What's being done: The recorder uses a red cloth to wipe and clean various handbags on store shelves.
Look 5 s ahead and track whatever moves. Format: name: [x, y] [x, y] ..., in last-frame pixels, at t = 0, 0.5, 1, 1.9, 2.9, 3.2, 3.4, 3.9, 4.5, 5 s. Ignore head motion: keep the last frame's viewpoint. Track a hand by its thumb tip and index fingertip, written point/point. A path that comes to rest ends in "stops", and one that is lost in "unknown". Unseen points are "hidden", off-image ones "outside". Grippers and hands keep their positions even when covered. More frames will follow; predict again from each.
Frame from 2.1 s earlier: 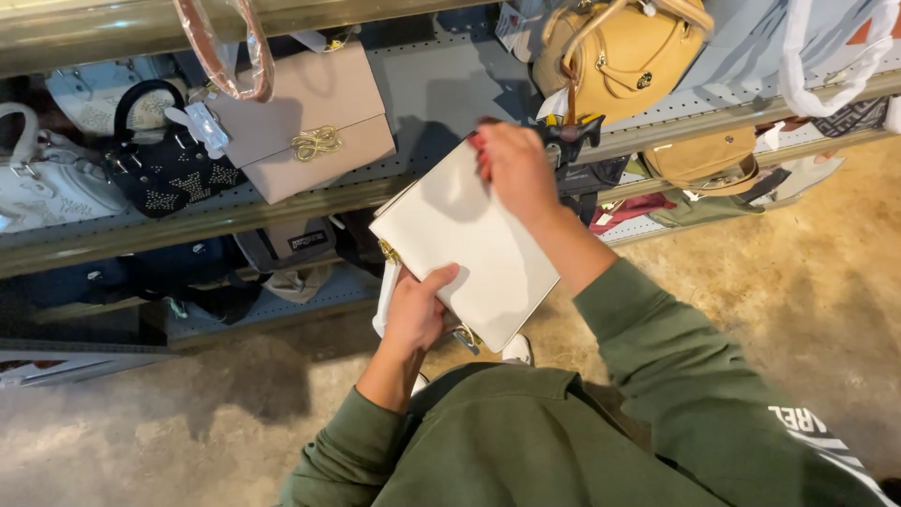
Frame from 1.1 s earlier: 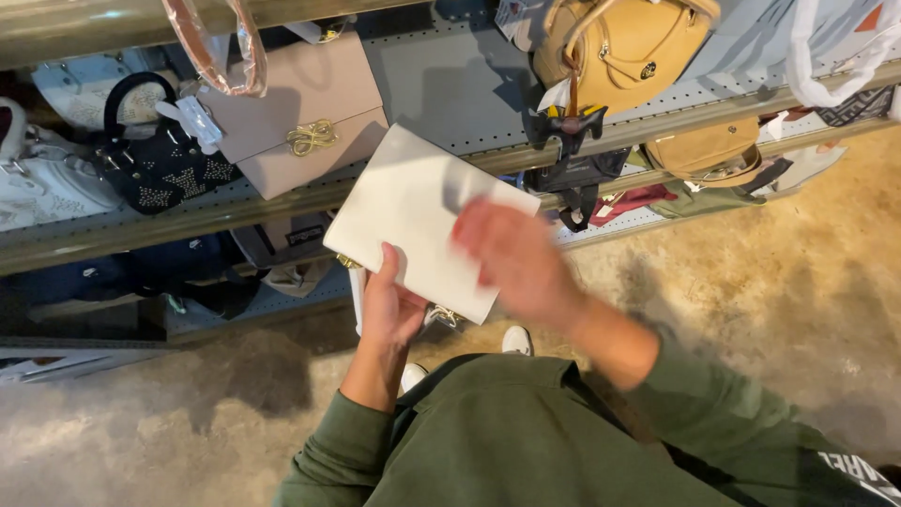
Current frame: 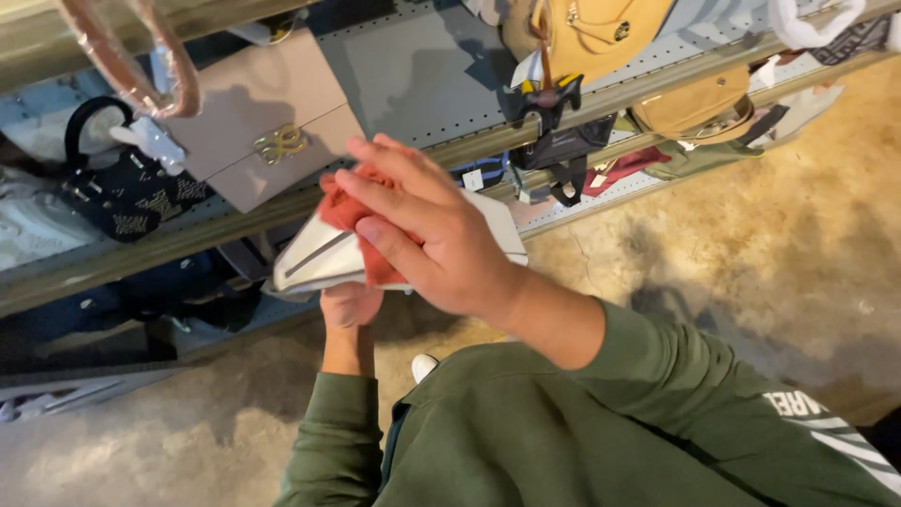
red cloth: [359, 211] [483, 178] [425, 200] [550, 264] [554, 95] [519, 60] [509, 61] [480, 64] [433, 69] outside
white flap handbag: [394, 246] [375, 224] [361, 224] [446, 216] [454, 72] hidden hidden hidden hidden [405, 12]
left hand: [368, 290]/[347, 220] [338, 291]/[324, 230] [342, 290]/[324, 218] [323, 202]/[362, 189] [420, 102]/[376, 63] [402, 52]/[388, 43] [406, 37]/[392, 30] [422, 49]/[411, 46] [451, 86]/[430, 69] outside
right hand: [379, 219]/[358, 169] [494, 164]/[483, 141] [447, 215]/[409, 193] [552, 228]/[535, 198] [521, 54]/[527, 50] outside outside [492, 3]/[489, 3] [482, 51]/[462, 18] outside

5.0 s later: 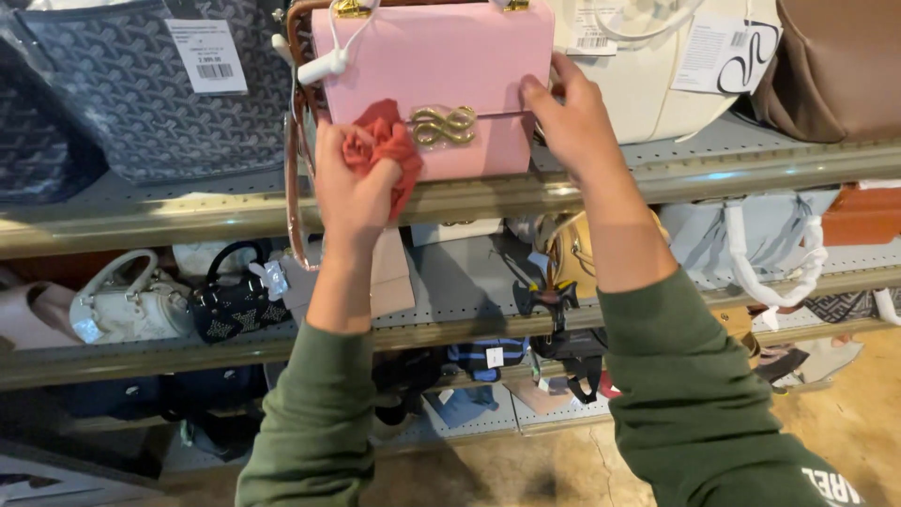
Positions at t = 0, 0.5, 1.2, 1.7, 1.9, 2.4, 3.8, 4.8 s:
red cloth: [383, 148] [388, 201] [423, 365] [420, 323] [425, 305] [452, 274] [426, 258] [530, 271]
bright pink flap handbag: [434, 92] [463, 130] [475, 304] [457, 277] [455, 262] [467, 237] [493, 230] [493, 230]
beige-pink flap handbag: [373, 279] [373, 279] [373, 279] [373, 279] [373, 279] [373, 279] [355, 278] [465, 265]
left hand: [388, 152]/[365, 144] [396, 219]/[369, 209] [419, 370]/[413, 351] [421, 330]/[413, 318] [424, 311]/[415, 299] [451, 277]/[442, 269] [328, 301]/[291, 298] [427, 273]/[413, 263]
right hand: [526, 82]/[547, 56] [564, 153]/[577, 123] [537, 318]/[537, 289] [501, 292]/[506, 271] [498, 275]/[505, 263] [506, 246]/[514, 235] [438, 251]/[437, 246] [526, 264]/[532, 251]

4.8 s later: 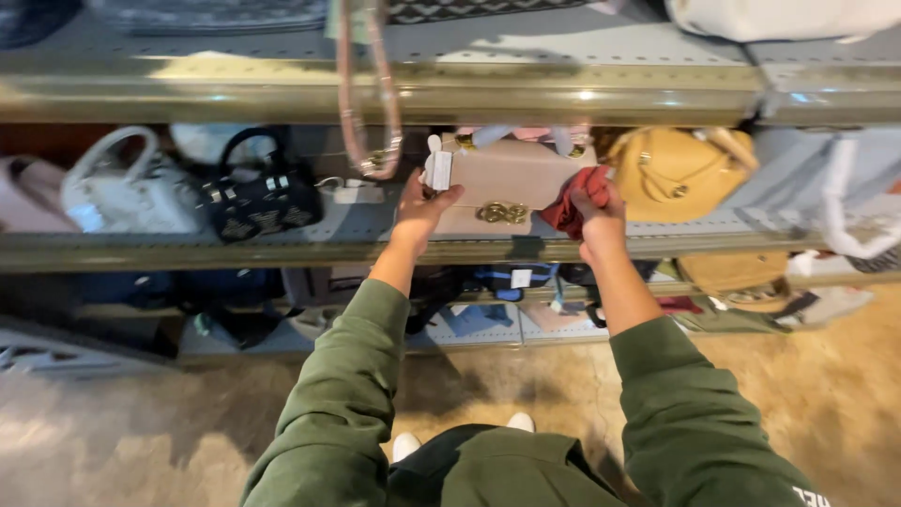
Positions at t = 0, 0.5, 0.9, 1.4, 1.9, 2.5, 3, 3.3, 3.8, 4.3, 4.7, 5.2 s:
red cloth: [577, 200] [600, 203] [631, 206] [456, 288] [421, 278] [370, 256] [372, 270] [362, 249] [273, 227] [215, 258] [276, 223] [177, 252]
beige-pink flap handbag: [507, 186] [534, 192] stops
black studded mini handbag: [262, 201] [262, 201] [262, 201] [262, 201] [262, 201] [242, 202] [244, 184] [217, 186] [250, 221] [241, 218] [214, 247] [240, 217]
left hand: [459, 191]/[443, 176] [485, 199]/[469, 183] [457, 231]/[441, 203] [425, 271]/[440, 256] [382, 252]/[394, 238] [251, 228]/[212, 164] [246, 219]/[215, 172] [212, 204]/[222, 199] [253, 240]/[255, 237] [210, 235]/[241, 227] [214, 245]/[223, 228] [207, 245]/[228, 227]
right hand: [574, 191]/[584, 176] [595, 193]/[611, 180] [633, 200]/[653, 190] [473, 279]/[476, 270] [416, 284]/[421, 262] [375, 253]/[387, 233] [384, 263]/[394, 246] [354, 247]/[371, 222] [254, 265]/[246, 241] [223, 298]/[184, 280] [285, 251]/[256, 236] [208, 300]/[165, 282]

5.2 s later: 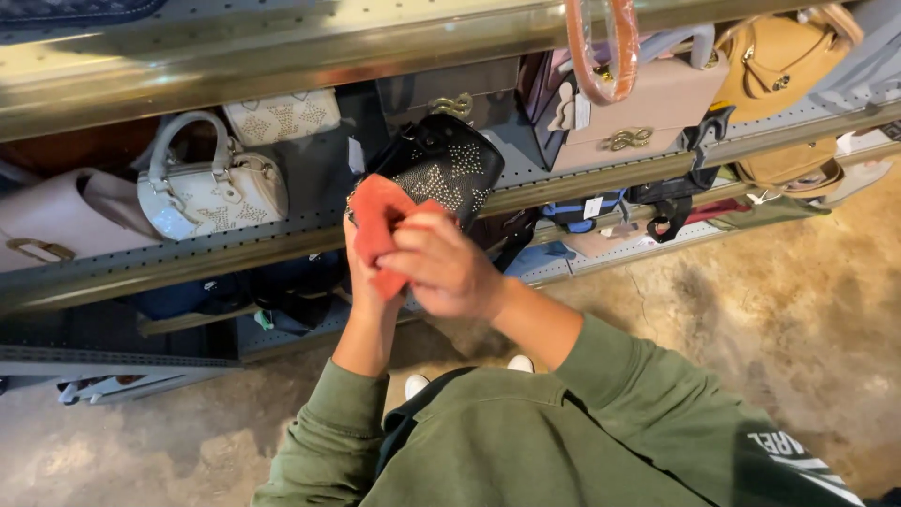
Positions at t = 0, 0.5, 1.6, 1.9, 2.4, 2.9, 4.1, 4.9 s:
red cloth: [383, 225] [509, 141] [519, 208] [512, 223] [499, 266] [487, 305] [419, 201] [481, 126]
black studded mini handbag: [436, 176] [421, 197] [447, 199] [444, 210] [464, 238] [452, 244] [407, 192] [399, 207]
left hand: [368, 220]/[378, 198] [359, 206]/[408, 195] [416, 262]/[390, 203] [409, 282]/[389, 194] [429, 265]/[403, 182] [433, 275]/[435, 204] [413, 242]/[378, 199] [388, 237]/[382, 185]
right hand: [416, 273]/[388, 258] [483, 180]/[477, 157] [531, 171]/[518, 151] [529, 169]/[503, 195] [486, 174]/[438, 188] [480, 233]/[463, 245] [417, 274]/[402, 248] [500, 155]/[477, 108]

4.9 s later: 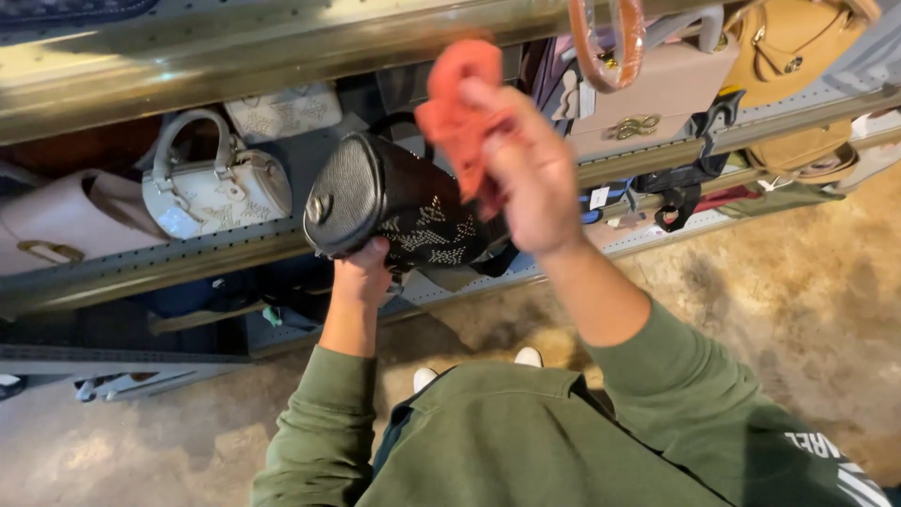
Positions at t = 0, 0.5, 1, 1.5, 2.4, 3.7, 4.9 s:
red cloth: [465, 120] [469, 162] [428, 197] [453, 151] [502, 209] [530, 184] [404, 138]
black studded mini handbag: [394, 204] [378, 186] [405, 170] [399, 214] [356, 131] [306, 150] [306, 150]
taupe flap handbag: [415, 87] [415, 87] [415, 87] [415, 87] [415, 87] [439, 88] [442, 127]
left hand: [381, 236]/[375, 183] [355, 227]/[363, 175] [376, 197]/[413, 186] [353, 214]/[380, 203] [383, 162]/[340, 155] [351, 94]/[335, 86] [384, 160]/[373, 142]
right hand: [485, 148]/[460, 101] [486, 197]/[473, 174] [414, 268]/[389, 236] [457, 194]/[441, 173] [517, 208]/[504, 204] [541, 184]/[532, 191] [397, 191]/[391, 135]

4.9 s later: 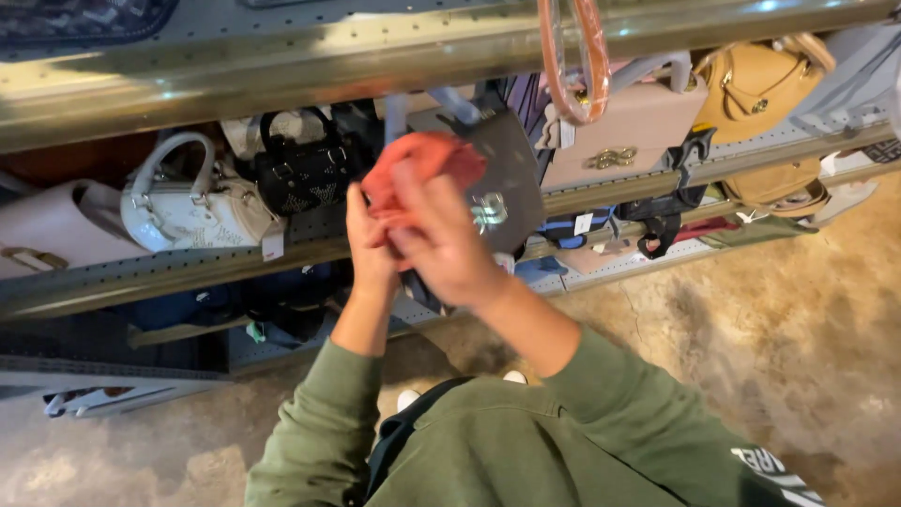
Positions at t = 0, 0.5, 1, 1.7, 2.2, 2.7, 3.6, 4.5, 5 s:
red cloth: [420, 176] [451, 178] [461, 188] [534, 195] [565, 194] [402, 319] [467, 261] [523, 213] [523, 270]
taupe flap handbag: [479, 197] [459, 241] [441, 273] [427, 258] [435, 253] [418, 224] [429, 241] [438, 275] [401, 223]
left hand: [394, 191]/[384, 172] [374, 229]/[368, 210] [375, 235]/[375, 224] [336, 244]/[342, 235] [378, 271]/[377, 241] [354, 264]/[362, 243] [350, 268]/[370, 244] [353, 304]/[357, 214] [322, 265]/[335, 202]
right hand: [409, 227]/[407, 173] [438, 241]/[426, 198] [460, 243]/[447, 208] [546, 202]/[540, 181] [570, 204]/[580, 181] [446, 338]/[431, 325] [468, 304]/[451, 289] [563, 211]/[507, 213] [533, 213]/[499, 230]

